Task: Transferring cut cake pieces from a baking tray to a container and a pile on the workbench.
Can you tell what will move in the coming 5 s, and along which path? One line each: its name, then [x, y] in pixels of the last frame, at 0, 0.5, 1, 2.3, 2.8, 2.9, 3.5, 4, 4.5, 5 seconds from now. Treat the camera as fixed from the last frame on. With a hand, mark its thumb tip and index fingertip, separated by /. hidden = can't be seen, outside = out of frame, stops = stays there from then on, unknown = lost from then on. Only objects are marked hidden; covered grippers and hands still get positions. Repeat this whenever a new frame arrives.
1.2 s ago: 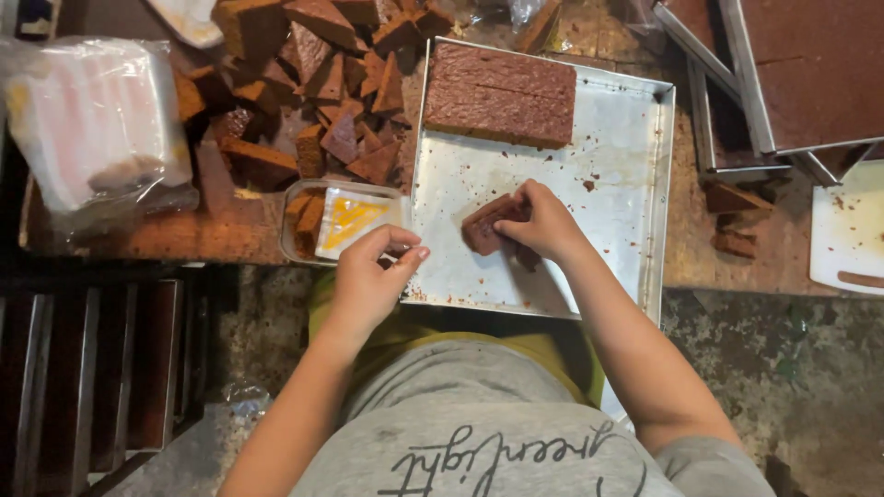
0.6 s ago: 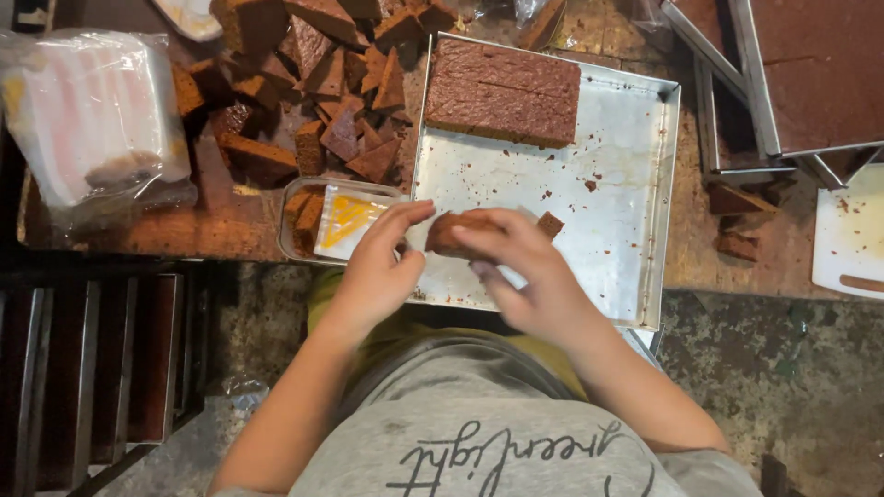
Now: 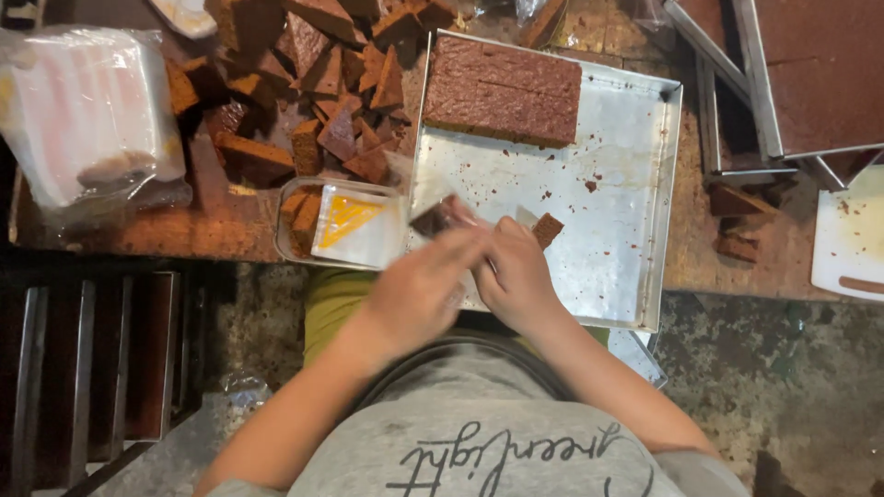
brown cake wedge: [442, 218] [483, 244] [447, 222] hidden hidden hidden hidden hidden hidden hidden
brown cake wedge with ragged edge: [546, 231] [546, 231] [546, 231] [481, 227] [482, 226] [478, 231] [509, 228] [524, 226] [469, 219] hidden
left hand: [463, 280]/[495, 250] [400, 245]/[395, 237] [420, 246]/[434, 192] [393, 251]/[416, 208] [418, 229]/[428, 199] [422, 227]/[439, 201] [425, 230]/[447, 212] [418, 238]/[431, 206] [478, 266]/[499, 234] [434, 308]/[444, 293]
right hand: [480, 265]/[459, 253] [528, 218]/[514, 170] [468, 245]/[442, 215] [477, 249]/[468, 211] [505, 244]/[486, 222] [505, 246]/[483, 227] [536, 241]/[535, 224] [550, 239]/[550, 223] [482, 241]/[492, 213] [740, 200]/[758, 173]

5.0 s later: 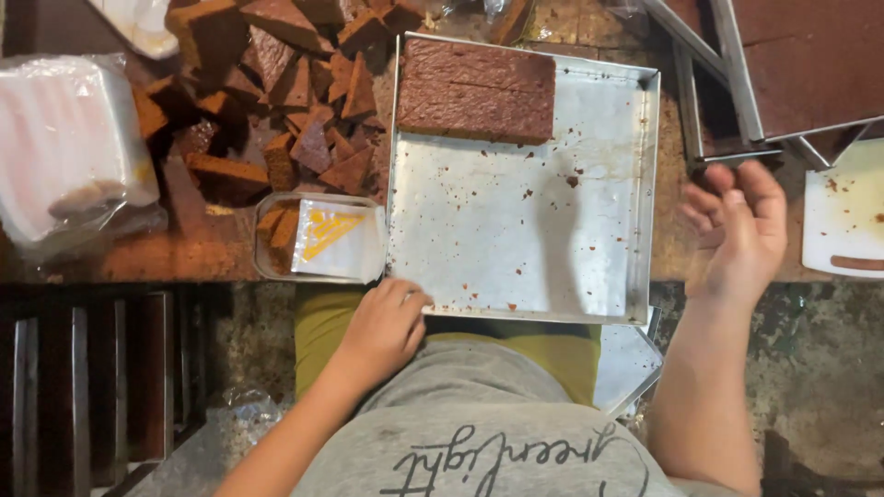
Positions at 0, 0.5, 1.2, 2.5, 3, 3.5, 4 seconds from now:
first bunch of cut cake pieces: [528, 98] [521, 93] [535, 71] hidden hidden hidden hidden
second bunch of cut cake pieces: [478, 92] [478, 92] [478, 92] [459, 93] [418, 1] hidden hidden
third bunch of cut cake pieces: [425, 86] [425, 86] [425, 86] [425, 86] [425, 86] [408, 104] [392, 104]
left hand: [418, 319]/[427, 303] [409, 326]/[402, 329] [350, 257]/[354, 258] stops
right hand: [714, 193]/[730, 164] [546, 46]/[556, 74] [537, 46]/[552, 31] [453, 61]/[480, 60] outside [398, 75]/[423, 80] [384, 62]/[406, 66]

